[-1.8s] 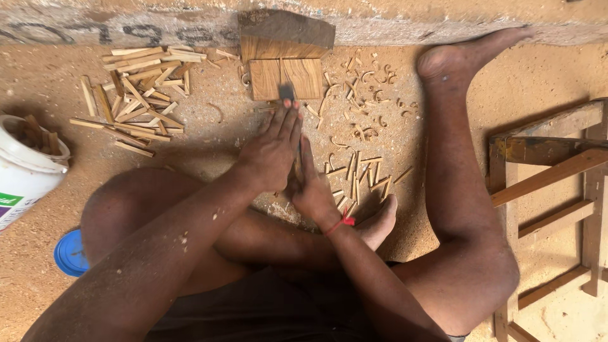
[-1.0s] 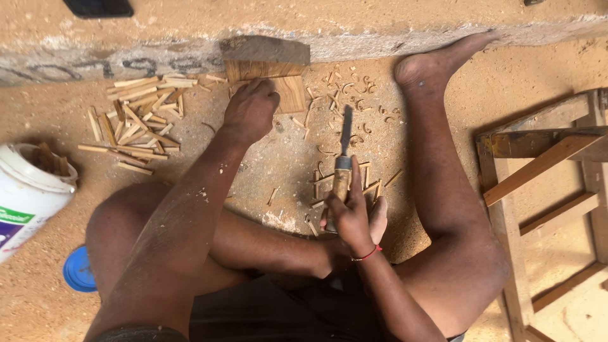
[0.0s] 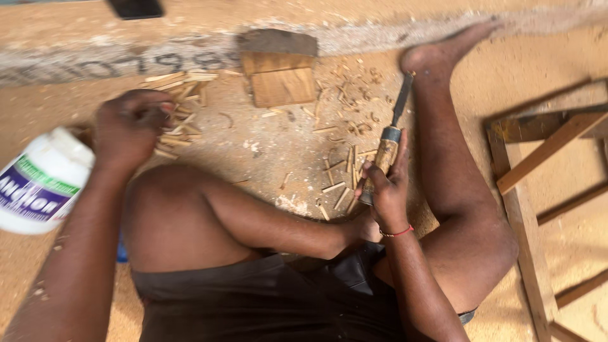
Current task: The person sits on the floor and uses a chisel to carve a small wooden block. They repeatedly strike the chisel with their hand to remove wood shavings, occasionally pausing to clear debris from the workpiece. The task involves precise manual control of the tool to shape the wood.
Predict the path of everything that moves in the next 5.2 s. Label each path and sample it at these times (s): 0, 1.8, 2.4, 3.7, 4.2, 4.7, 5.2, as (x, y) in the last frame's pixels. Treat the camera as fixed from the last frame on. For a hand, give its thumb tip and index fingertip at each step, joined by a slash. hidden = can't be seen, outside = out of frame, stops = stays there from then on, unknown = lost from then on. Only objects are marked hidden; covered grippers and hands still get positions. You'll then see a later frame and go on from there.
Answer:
chisel with wooden handle: (391, 134) (332, 183) (320, 152) (315, 181) (320, 168) (308, 162) (304, 155)
left hand: (162, 109)/(169, 101) (56, 153)/(75, 149) (188, 114)/(185, 116) (199, 121)/(201, 119) (265, 91)/(259, 83) (271, 100)/(259, 97) (282, 95)/(268, 92)
right hand: (368, 168)/(405, 131) (287, 167)/(297, 147) (306, 198)/(332, 146) (303, 221)/(322, 177) (307, 205)/(327, 168) (297, 198)/(318, 162) (294, 186)/(315, 152)

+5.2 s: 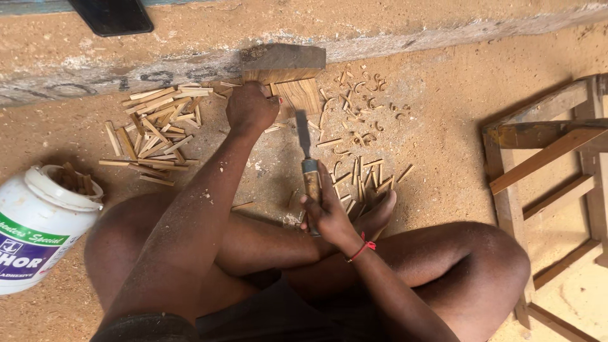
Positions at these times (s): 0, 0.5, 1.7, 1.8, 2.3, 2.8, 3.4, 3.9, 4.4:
chisel with wooden handle: (310, 166) (297, 163) (293, 165) (291, 164) (283, 133) (299, 158) (293, 153) (310, 128) (311, 153)
left hand: (282, 100)/(266, 96) (283, 99)/(269, 98) (284, 189)/(290, 132) (281, 188)/(288, 131) (275, 156)/(281, 104) (294, 173)/(298, 155) (282, 171)/(289, 118) (276, 117)/(270, 96) (275, 95)/(262, 93)
right hand: (302, 200)/(320, 162) (295, 196)/(307, 157) (287, 193)/(305, 152) (280, 191)/(304, 147) (283, 164)/(293, 120) (291, 196)/(311, 152) (286, 190)/(306, 142) (296, 158)/(320, 118) (305, 186)/(322, 140)

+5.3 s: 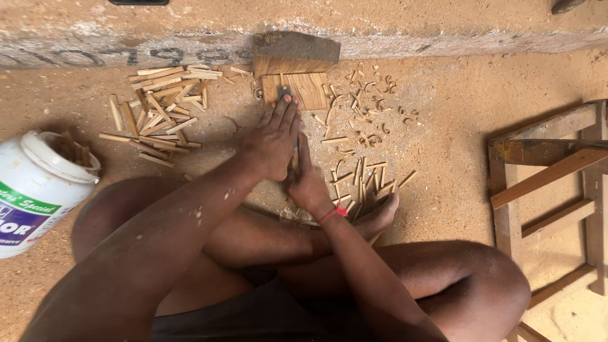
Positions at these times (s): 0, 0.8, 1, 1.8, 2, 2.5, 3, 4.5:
chisel with wooden handle: (295, 144) (391, 135) (393, 148) (417, 142) (419, 144) (428, 142) (388, 143) (329, 155)
small wooden stick: (282, 83) (296, 85) (300, 86) (334, 161) hidden hidden hidden hidden
left hand: (277, 160)/(292, 110) (279, 94)/(287, 88) (297, 90)/(299, 85) (329, 151)/(336, 133) (307, 135)/(313, 119) (250, 85)/(250, 81) (177, 116)/(172, 112) (278, 110)/(288, 93)
right hand: (290, 171)/(306, 130) (371, 176)/(406, 127) (373, 179)/(406, 135) (389, 175)/(431, 135) (391, 175)/(435, 136) (399, 178)/(441, 138) (368, 182)/(404, 133) (320, 195)/(340, 154)

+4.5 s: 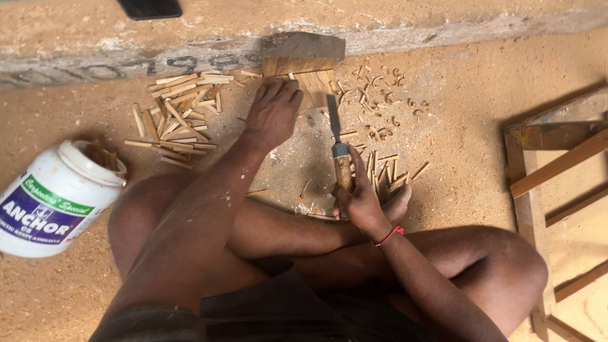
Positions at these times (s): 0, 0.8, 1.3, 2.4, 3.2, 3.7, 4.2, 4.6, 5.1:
chisel with wooden handle: (340, 150) (317, 153) (311, 151) (310, 153) (306, 128) (344, 136) (314, 154) (311, 152) (303, 125)
left hand: (288, 109)/(297, 92) (282, 107)/(296, 89) (299, 173)/(311, 127) (304, 163)/(315, 121) (300, 142)/(309, 97) (296, 88)/(286, 84) (297, 88)/(285, 82) (302, 143)/(311, 110) (303, 132)/(301, 87)
right hand: (333, 190)/(351, 149) (315, 190)/(327, 145) (306, 185)/(327, 144) (307, 185)/(324, 143) (302, 162)/(319, 119) (330, 172)/(359, 130) (313, 186)/(324, 144) (311, 184)/(324, 142) (301, 165)/(315, 119)

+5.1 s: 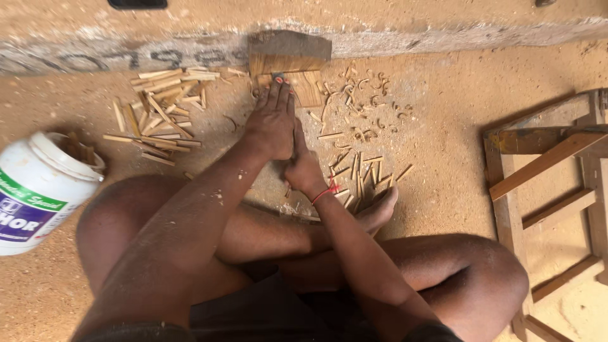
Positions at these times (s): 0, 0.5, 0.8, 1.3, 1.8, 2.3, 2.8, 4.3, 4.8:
chisel with wooden handle: (289, 125) (360, 111) (425, 135) (401, 140) (378, 143) (365, 147) (358, 149) (289, 129) (300, 151)
small wooden stick: (279, 88) (278, 90) (314, 118) hidden hidden hidden hidden hidden hidden
small wooden stick: hidden hidden hidden hidden hidden (260, 103) (269, 95) hidden (280, 85)
left hand: (288, 132)/(288, 88) (271, 90)/(284, 76) (302, 130)/(310, 131) (250, 92)/(248, 94) (183, 123)/(183, 123) (248, 99)/(250, 89) (265, 103)/(257, 96) (280, 150)/(293, 102) (296, 157)/(307, 122)
right hand: (287, 166)/(302, 120) (340, 148)/(375, 106) (401, 173)/(441, 121) (381, 178)/(402, 138) (364, 180)/(378, 144) (353, 185)/(372, 150) (347, 185)/(366, 152) (288, 166)/(302, 123) (297, 188)/(312, 153)

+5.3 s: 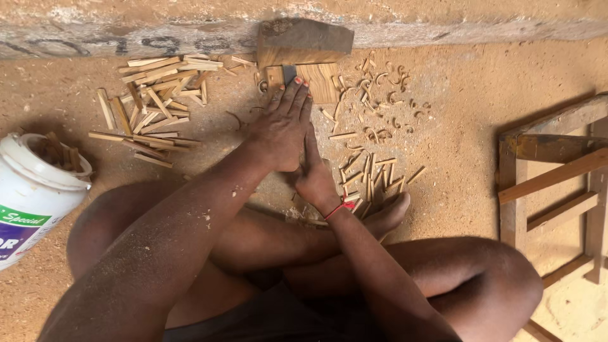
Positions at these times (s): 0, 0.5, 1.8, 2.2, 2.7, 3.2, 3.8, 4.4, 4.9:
chisel with wooden handle: (299, 125) (309, 150) (308, 139) (311, 134) (312, 154) (303, 144) (318, 147) (308, 155) (300, 133)
left hand: (290, 155)/(302, 92) (303, 168)/(313, 122) (294, 168)/(306, 106) (295, 153)/(314, 97) (295, 176)/(306, 123) (286, 169)/(299, 110) (300, 162)/(318, 114) (295, 180)/(308, 122) (289, 156)/(301, 100)
right hand: (295, 165)/(314, 120) (309, 187)/(326, 144) (308, 175)/(324, 131) (311, 164)/(333, 117) (310, 190)/(327, 145) (300, 178)/(320, 134) (310, 178)/(332, 136) (309, 188)/(325, 141) (294, 176)/(318, 126)

